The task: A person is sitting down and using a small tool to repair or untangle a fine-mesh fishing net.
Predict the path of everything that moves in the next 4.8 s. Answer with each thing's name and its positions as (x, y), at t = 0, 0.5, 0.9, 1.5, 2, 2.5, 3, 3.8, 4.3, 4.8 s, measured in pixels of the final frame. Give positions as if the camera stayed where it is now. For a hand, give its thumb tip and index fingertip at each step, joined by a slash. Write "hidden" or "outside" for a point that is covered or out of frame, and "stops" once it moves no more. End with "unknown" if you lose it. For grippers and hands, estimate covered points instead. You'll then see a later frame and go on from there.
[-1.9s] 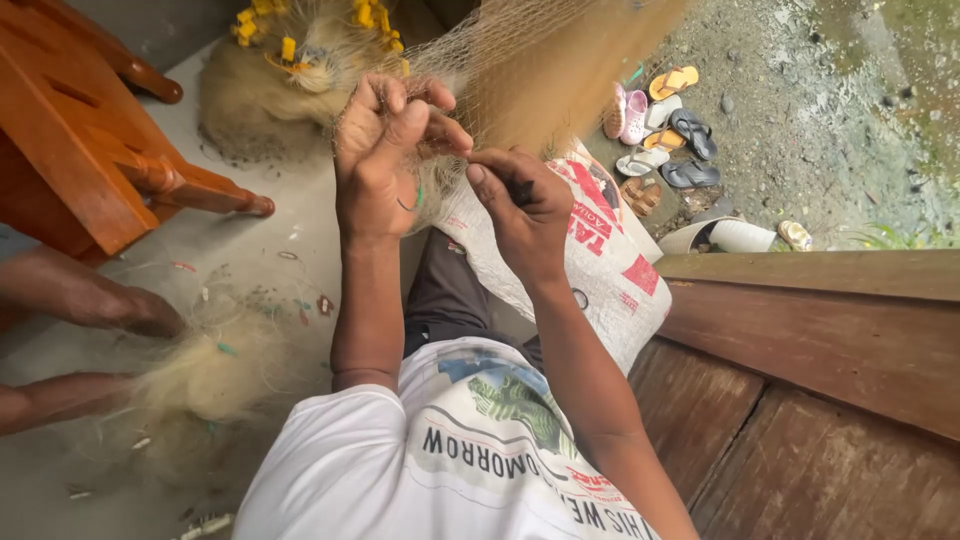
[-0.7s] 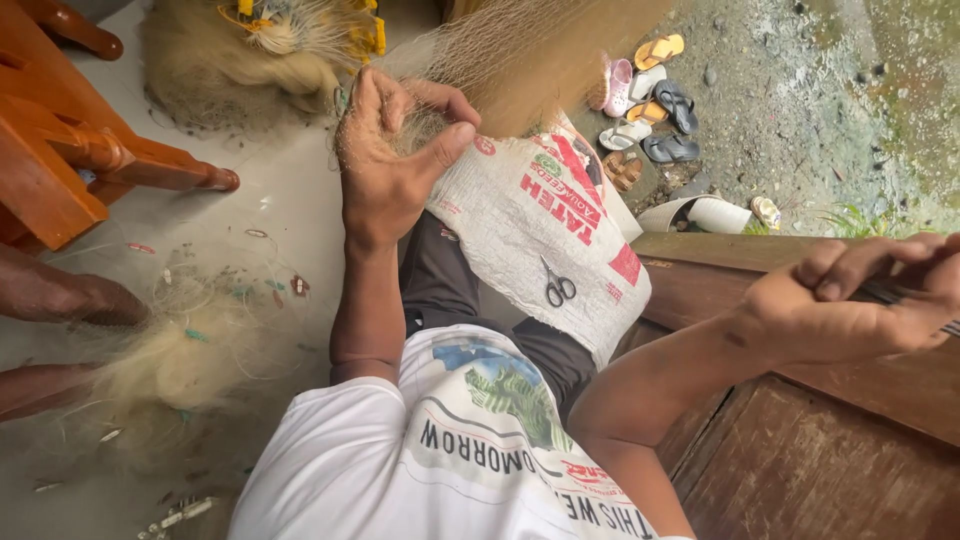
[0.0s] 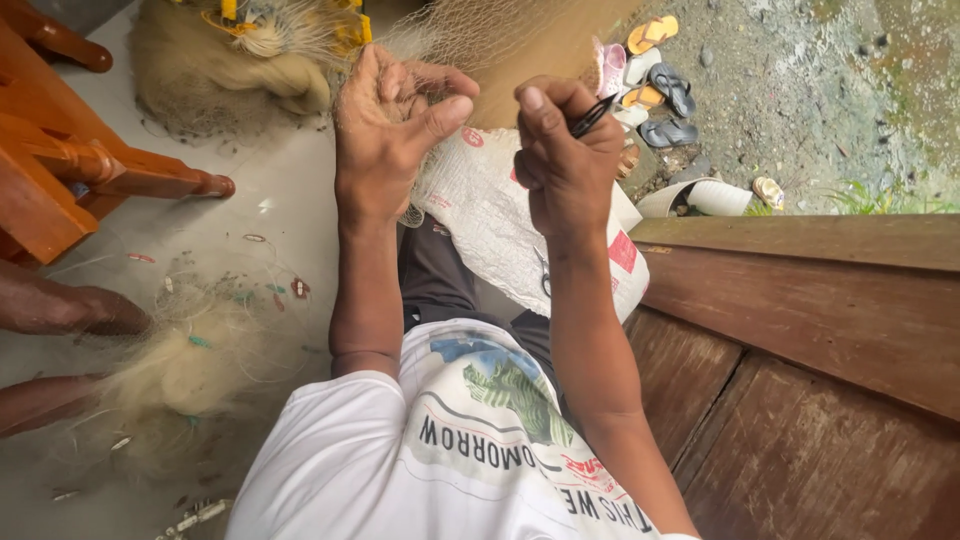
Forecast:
fine-mesh fishing net: (435, 57) (448, 58) (438, 43) (460, 21) (455, 25) (469, 26) (470, 38) (451, 47) (437, 52) (433, 63)
black netting needle: (591, 117) (587, 80) (607, 100) (610, 96) (605, 70) (595, 83) (571, 106) (571, 110) (567, 113) (566, 121)
left hand: (467, 100)/(394, 93) (490, 100)/(411, 98) (449, 63)/(392, 88) (468, 73)/(402, 67) (470, 76)/(404, 74) (478, 81)/(408, 80) (482, 89)/(415, 88) (473, 99)/(403, 100) (469, 102)/(401, 106) (463, 102)/(404, 117)
right hand: (530, 98)/(526, 100) (525, 43)/(507, 66) (549, 67)/(543, 75) (558, 73)/(549, 62) (557, 56)/(559, 63) (547, 82)/(536, 44) (518, 91)/(516, 95) (516, 97)/(515, 92) (511, 106)/(503, 87) (515, 106)/(513, 113)

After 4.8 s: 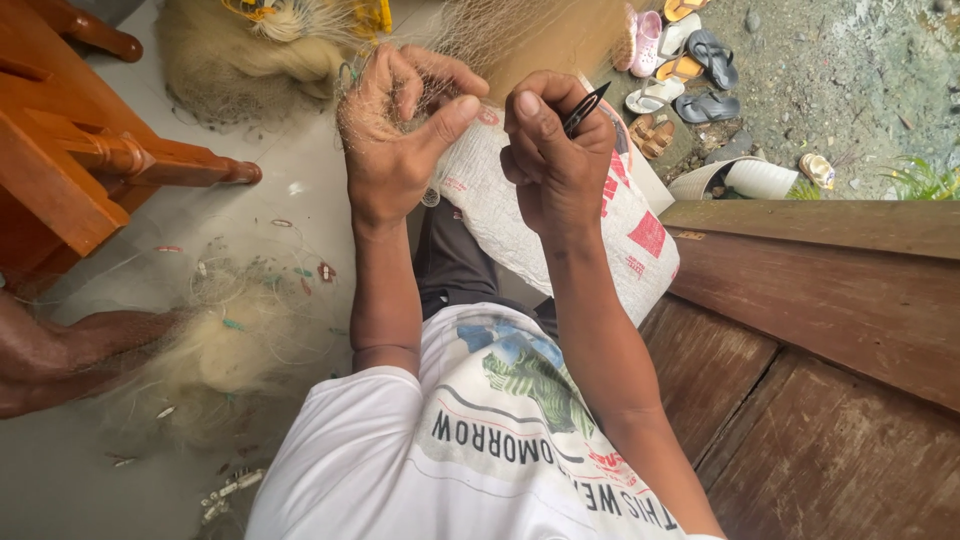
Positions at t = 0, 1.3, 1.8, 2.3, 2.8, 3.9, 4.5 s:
fine-mesh fishing net: (435, 54) (402, 84) (399, 90) (398, 89) (390, 112) (419, 121) (439, 144)
black netting needle: (582, 111) (558, 106) (557, 113) (566, 115) (594, 177) (759, 317) (549, 178)
left hand: (469, 95)/(406, 114) (398, 91)/(374, 121) (458, 138)/(390, 127) (449, 121)/(385, 130) (425, 111)/(375, 129) (420, 107)/(390, 126) (436, 126)/(397, 134)
right hand: (525, 97)/(524, 103) (497, 104)/(498, 98) (498, 114)/(498, 109) (512, 116)/(501, 105) (619, 140)/(573, 121) (769, 295)/(763, 291) (494, 182)/(493, 115)

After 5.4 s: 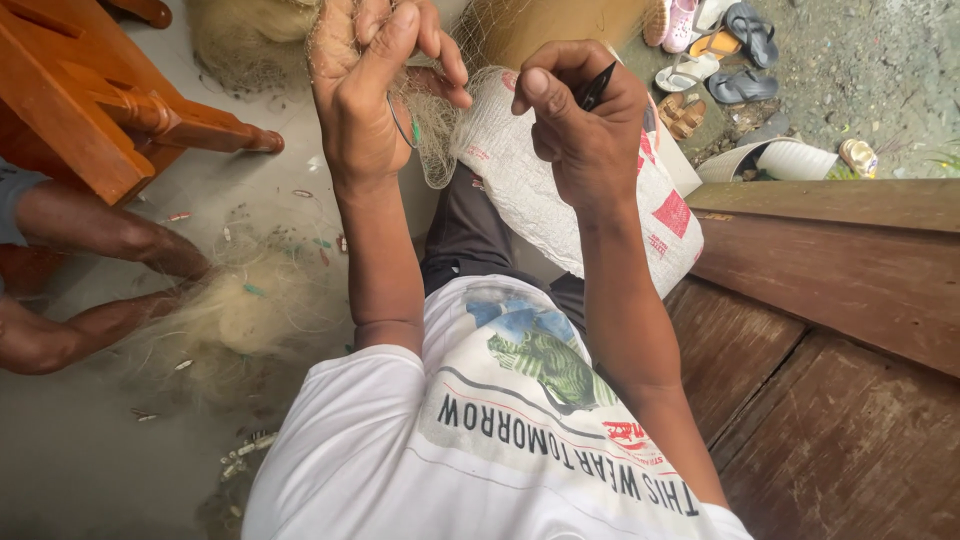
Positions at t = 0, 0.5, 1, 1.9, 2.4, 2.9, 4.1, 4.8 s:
fine-mesh fishing net: (435, 83) (415, 93) (489, 78) (522, 13) (521, 44) (589, 24) (469, 14) (499, 9)
black netting needle: (594, 90) (573, 103) (615, 110) (621, 107) (620, 117) (670, 144) (594, 160) (628, 155)
left hand: (414, 8)/(391, 37) (404, 27)/(380, 34) (496, 24)/(522, 25) (513, 19)/(518, 26) (487, 24)/(489, 45) (543, 43)/(568, 113) (514, 64)/(447, 60) (530, 86)/(475, 85)
right hand: (532, 76)/(533, 80) (509, 92)/(513, 96) (562, 88)/(563, 91) (565, 85)/(563, 91) (565, 95)/(562, 95) (623, 126)/(613, 134) (541, 126)/(543, 128) (584, 118)/(574, 101)

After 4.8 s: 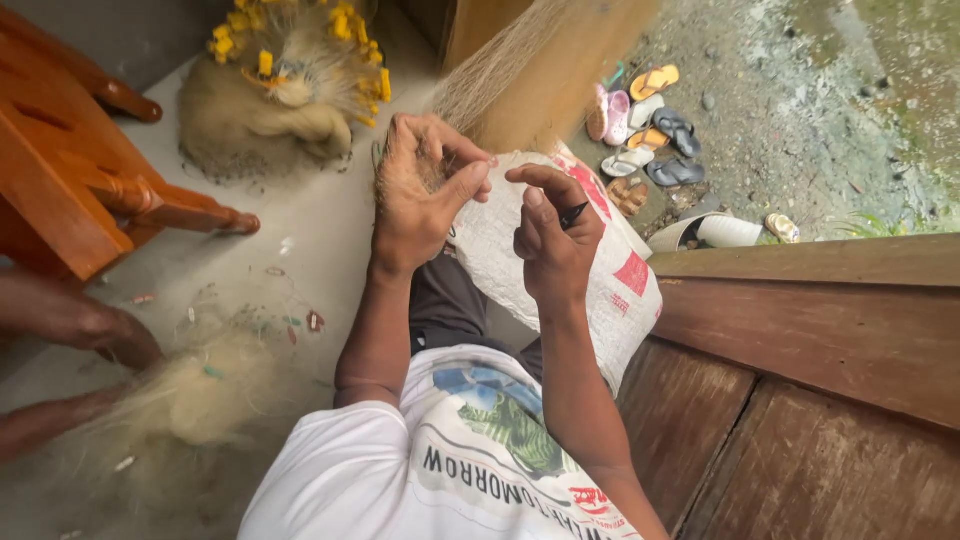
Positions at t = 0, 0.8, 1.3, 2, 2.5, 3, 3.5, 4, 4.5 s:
fine-mesh fishing net: (458, 105) (465, 92) (465, 85) (464, 76) (456, 71) (476, 68) (488, 77) (502, 91) (510, 104)
black netting needle: (571, 216) (549, 181) (587, 159) (543, 146) (545, 145) (548, 147) (552, 145) (558, 157) (569, 171)
left hand: (485, 161)/(440, 161) (482, 159)/(437, 170) (473, 147)/(425, 154) (459, 140)/(418, 148) (445, 137)/(407, 144) (456, 145)/(412, 143) (468, 105)/(434, 125) (464, 100)/(492, 138) (476, 82)/(512, 166)
right hand: (532, 187)/(523, 175) (500, 168)/(505, 157) (549, 141)/(545, 129) (496, 134)/(494, 122) (495, 131)/(498, 125) (500, 127)/(501, 127) (504, 123)/(504, 124) (511, 134)/(511, 135) (523, 146)/(522, 152)

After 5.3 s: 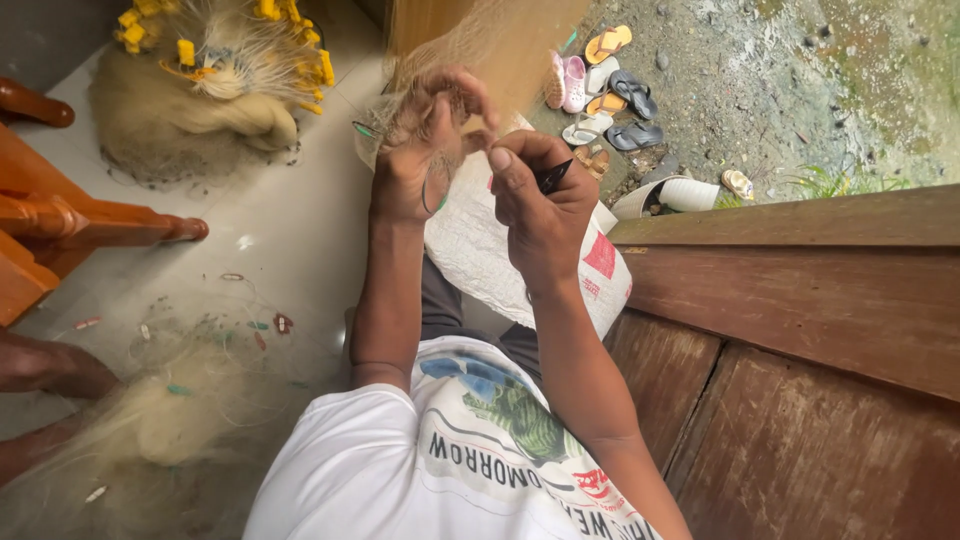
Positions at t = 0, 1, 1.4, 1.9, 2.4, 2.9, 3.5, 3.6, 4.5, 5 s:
fine-mesh fishing net: (442, 90) (487, 88) (502, 75) (448, 64) (429, 82) (424, 104) (417, 116) (409, 121) (436, 121) (432, 119)
black netting needle: (554, 177) (546, 159) (568, 175) (550, 162) (552, 171) (612, 170) (526, 118) (489, 96) (587, 90) (595, 69)
left hand: (447, 105)/(475, 93) (522, 72)/(504, 129) (459, 75)/(558, 31) (496, 104)/(503, 58) (495, 126)/(491, 124) (500, 140)/(495, 139) (497, 142)/(495, 136) (495, 141)/(487, 143) (503, 140)/(505, 139) (499, 135)/(497, 137)
right hand: (500, 154)/(501, 156) (505, 127)/(501, 141) (525, 142)/(521, 146) (500, 130)/(497, 133) (503, 146)/(505, 139) (568, 153)/(563, 147) (602, 84)/(570, 40) (498, 138)/(459, 105) (546, 103)/(551, 85) (546, 75)/(551, 86)

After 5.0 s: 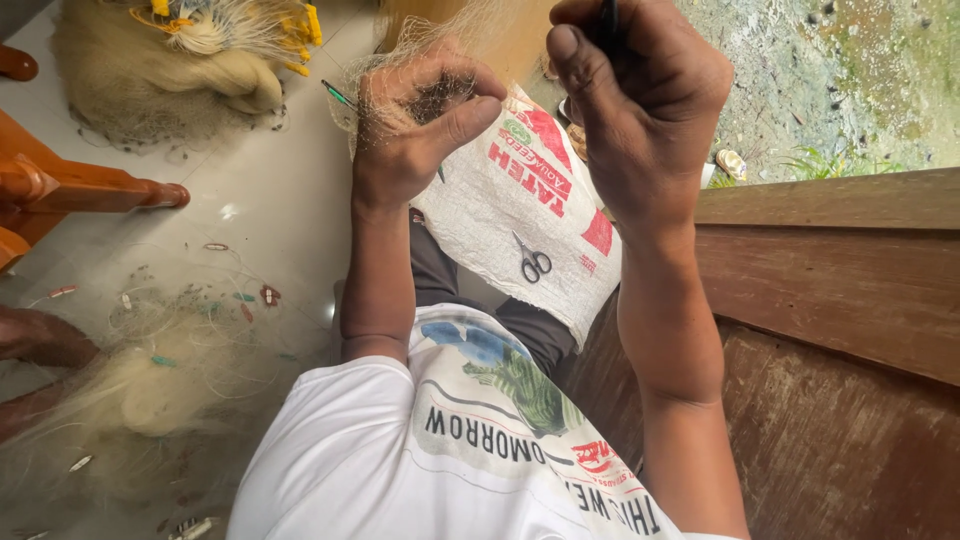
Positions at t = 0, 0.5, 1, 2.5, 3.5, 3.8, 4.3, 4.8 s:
fine-mesh fishing net: (427, 75) (411, 74) (409, 67) (405, 77) (411, 86) (401, 89) (397, 93) (390, 98)
black netting needle: (609, 21) (617, 25) (628, 32) (573, 95) (562, 108) (586, 143) (612, 216) (624, 254)
left hand: (499, 95)/(497, 98) (495, 93)/(493, 92) (484, 79)/(485, 83) (499, 96)/(498, 101) (494, 96)/(495, 100) (484, 102)/(484, 103) stops
right hand: (556, 26)/(560, 39) outside/(542, 20) (571, 74)/(562, 89) (538, 104)/(521, 89) (535, 112)/(518, 104) (568, 138)/(551, 128) (611, 203)/(592, 200) (630, 242)/(613, 238)

